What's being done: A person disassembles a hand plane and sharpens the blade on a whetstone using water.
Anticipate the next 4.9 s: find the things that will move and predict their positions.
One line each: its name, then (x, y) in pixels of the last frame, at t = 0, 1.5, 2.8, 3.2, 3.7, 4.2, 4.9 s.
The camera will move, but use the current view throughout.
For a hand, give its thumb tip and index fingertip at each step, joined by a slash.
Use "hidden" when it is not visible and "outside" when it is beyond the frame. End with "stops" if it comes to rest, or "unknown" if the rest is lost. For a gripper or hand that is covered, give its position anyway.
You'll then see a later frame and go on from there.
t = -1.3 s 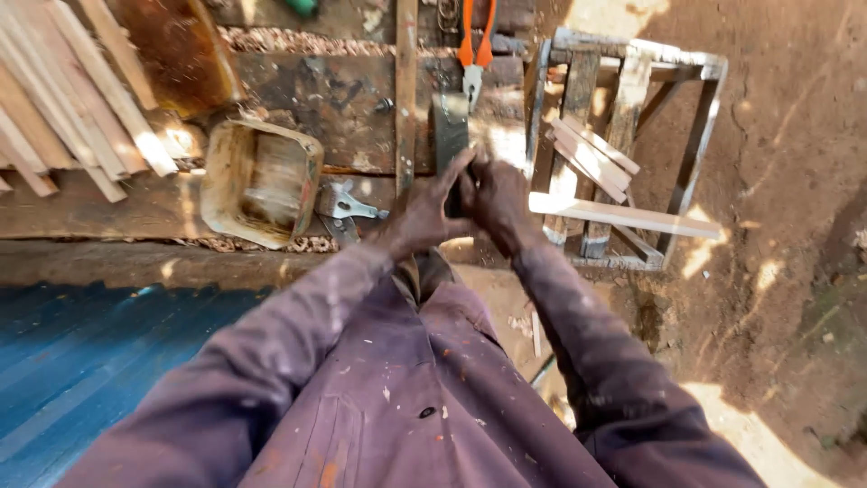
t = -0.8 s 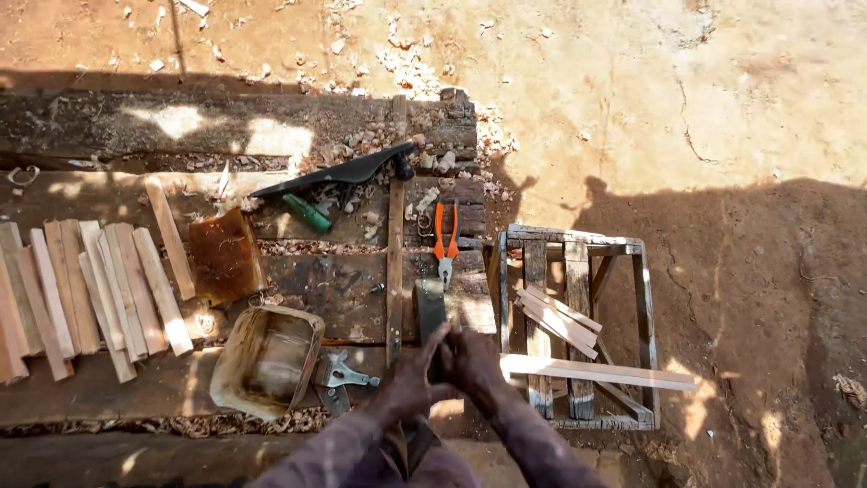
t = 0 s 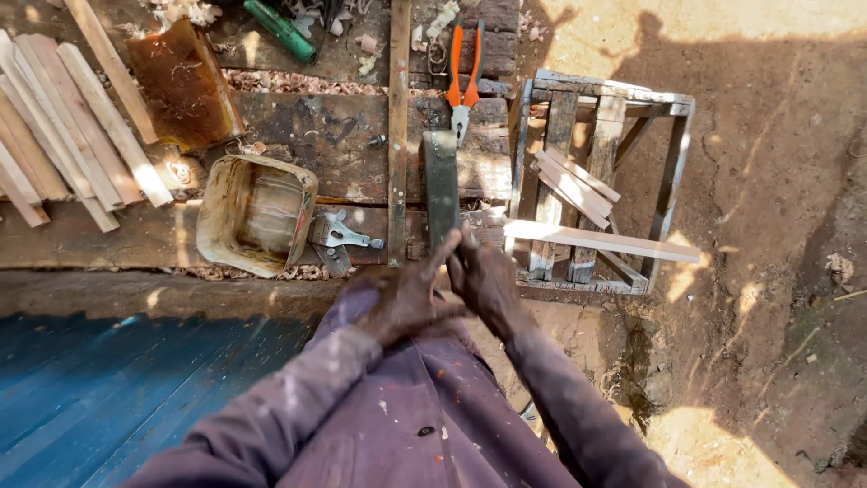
flat slotted steel plane blade: (446, 278) (434, 269) (455, 303) (453, 285) (445, 256) (457, 249) (459, 241)
left hand: (472, 315)/(461, 228) (460, 301)/(446, 218) (441, 294)/(448, 281) (436, 283)/(441, 270) (439, 261)/(438, 259) (434, 280)/(447, 253) (438, 279)/(452, 234)
right hand: (442, 253)/(453, 238) (426, 245)/(436, 224) (464, 278)/(453, 310) (472, 275)/(480, 306) (457, 280)/(462, 241) (467, 261)/(448, 220) (474, 243)/(451, 211)

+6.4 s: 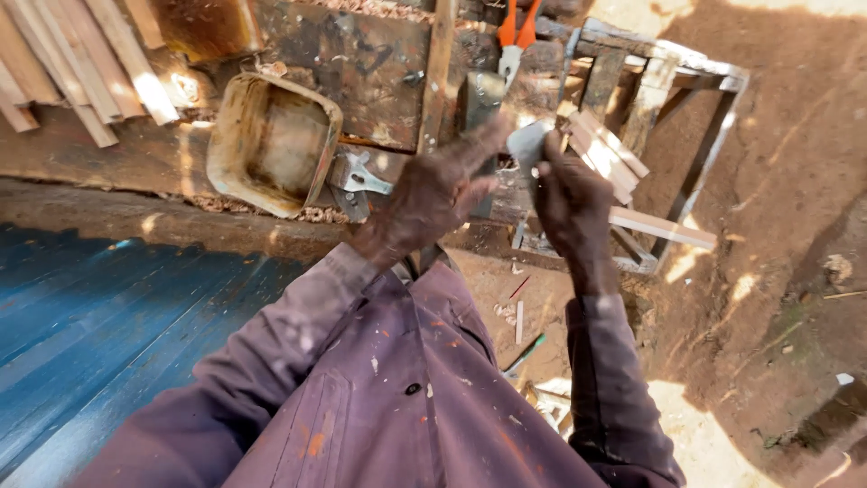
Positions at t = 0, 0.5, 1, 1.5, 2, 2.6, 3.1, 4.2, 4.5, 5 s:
flat slotted steel plane blade: (532, 156) (503, 223) (497, 216) (498, 199) (495, 203) (497, 182) (522, 201) (486, 211) (488, 207) (529, 159)
left hand: (498, 181)/(511, 122) (466, 234)/(483, 206) (445, 237)/(488, 201) (468, 213)/(498, 163) (465, 223)/(477, 189) (454, 223)/(490, 180) (445, 192)/(452, 162) (452, 243)/(482, 194) (461, 239)/(483, 192) (488, 182)/(487, 119)
right hand: (534, 174)/(539, 141) (494, 220)/(496, 235) (484, 229)/(499, 175) (504, 202)/(500, 162) (506, 203)/(503, 176) (513, 186)/(506, 168) (519, 219)/(519, 179) (494, 216)/(483, 176) (497, 211)/(486, 173) (515, 178)/(525, 124)

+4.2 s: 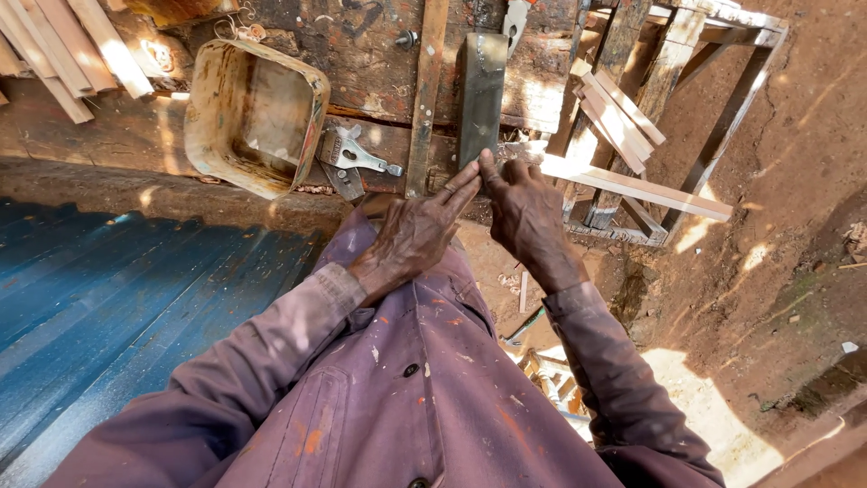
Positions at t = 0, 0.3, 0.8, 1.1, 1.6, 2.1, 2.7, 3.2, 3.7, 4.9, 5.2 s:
flat slotted steel plane blade: (488, 192) (490, 188) (536, 139) (490, 179) (495, 165) (536, 169) (496, 190) (487, 186) (495, 173) (487, 169) (499, 156)
left hand: (451, 227)/(484, 175) (460, 224)/(485, 173) (489, 166)/(488, 94) (461, 214)/(471, 172) (448, 215)/(488, 166) (438, 175)/(449, 138) (439, 219)/(479, 180) (450, 229)/(480, 174) (482, 231)/(491, 160) (455, 221)/(481, 168) (451, 213)/(493, 155)
right hand: (497, 197)/(485, 153) (500, 192)/(488, 150) (520, 159)/(532, 98) (509, 181)/(503, 148) (512, 168)/(505, 144) (528, 195)/(526, 148) (494, 191)/(515, 159) (500, 191)/(483, 147) (508, 185)/(492, 138) (502, 175)/(493, 155) (513, 164)/(499, 144)

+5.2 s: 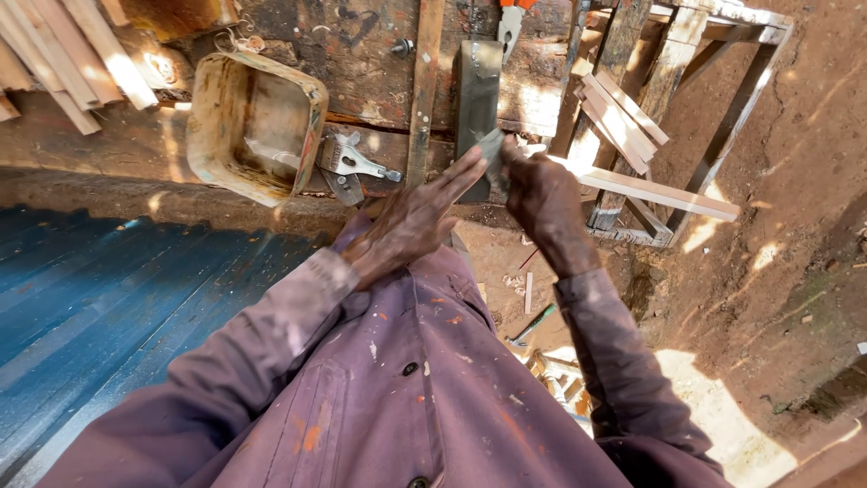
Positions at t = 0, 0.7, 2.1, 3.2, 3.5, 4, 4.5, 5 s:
flat slotted steel plane blade: (496, 163) (507, 191) (499, 160) (480, 197) (513, 144) (486, 180) (515, 145) (516, 196)
left hand: (450, 220)/(489, 162) (463, 216)/(481, 175) (485, 198)/(493, 142) (465, 246)/(478, 181) (495, 183)/(504, 106) (454, 226)/(475, 181) (480, 197)/(508, 137) (456, 199)/(457, 160)
right hand: (510, 171)/(497, 151) (509, 189)/(507, 206) (508, 177)/(492, 112) (505, 215)/(478, 148) (510, 168)/(512, 93) (506, 193)/(500, 159) (526, 149)/(526, 143) (522, 200)/(505, 188)

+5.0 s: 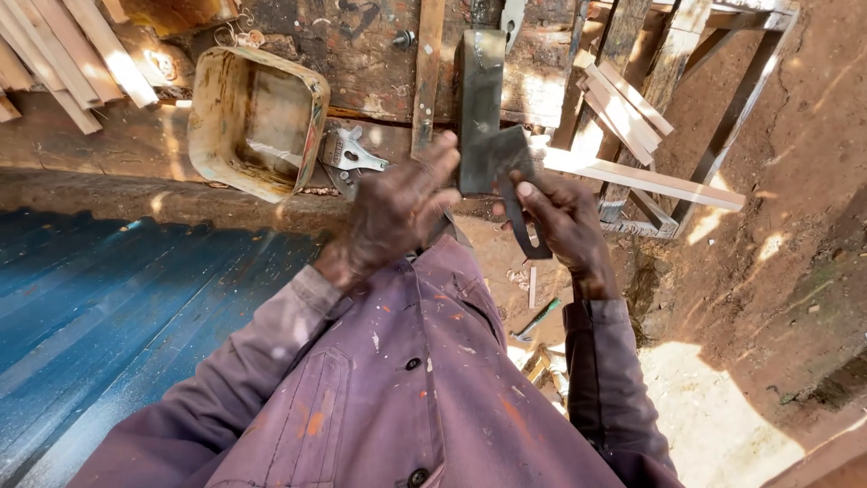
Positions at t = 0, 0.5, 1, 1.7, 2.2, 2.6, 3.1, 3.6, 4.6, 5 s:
flat slotted steel plane blade: (519, 187) (500, 183) (498, 158) (485, 184) (481, 186) (479, 187) (473, 183) (499, 157) (544, 206) (501, 294)
left hand: (457, 190)/(459, 151) (455, 209)/(478, 164) (475, 201)/(495, 146) (468, 228)/(477, 171) (471, 241)/(479, 174) (467, 237)/(473, 173) (462, 235)/(471, 171) (467, 191)/(467, 141) (495, 176)/(491, 122) (509, 277)/(521, 254)
right hand: (525, 191)/(507, 179) (489, 178)/(511, 155) (509, 174)/(493, 117) (506, 197)/(481, 143) (502, 200)/(476, 143) (497, 204)/(476, 145) (491, 202)/(470, 141) (511, 170)/(497, 130) (579, 214)/(528, 168) (532, 263)/(458, 287)

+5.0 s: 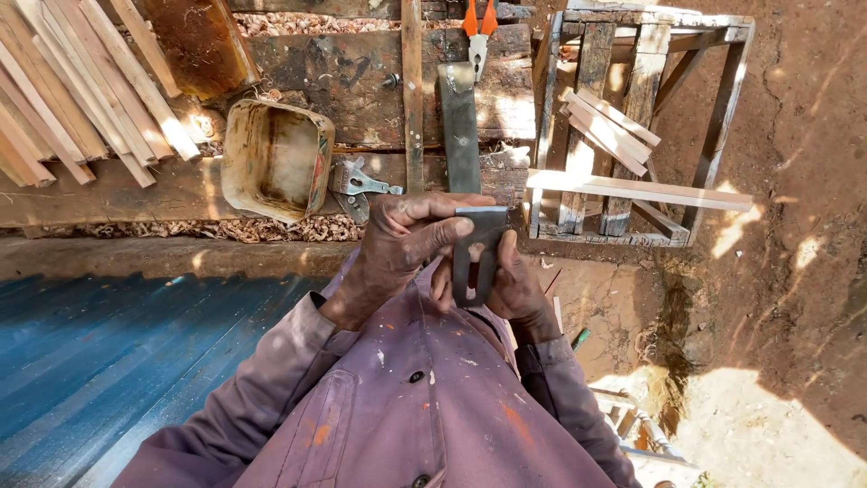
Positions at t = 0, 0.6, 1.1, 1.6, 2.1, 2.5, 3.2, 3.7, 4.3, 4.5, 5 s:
flat slotted steel plane blade: (475, 251) (470, 264) (468, 263) (464, 262) (461, 273) (462, 278) (456, 251) (454, 251) (451, 252) (453, 250) (449, 272)
left hand: (472, 223)/(482, 206) (465, 261)/(480, 212) (468, 263)/(490, 208) (454, 263)/(471, 216) (451, 262)/(484, 213) (449, 266)/(481, 214) (442, 254)/(471, 191) (432, 252)/(470, 207) (431, 248)/(466, 197) (435, 247)/(461, 200) (438, 244)/(454, 232)
right hand: (506, 230)/(441, 255) (507, 245)/(432, 300) (502, 241)/(430, 290) (496, 240)/(425, 288) (490, 244)/(420, 298) (494, 244)/(420, 301) (482, 224)/(445, 206) (482, 227)/(437, 210) (482, 227)/(430, 219) (481, 224)/(424, 225) (460, 239)/(433, 300)

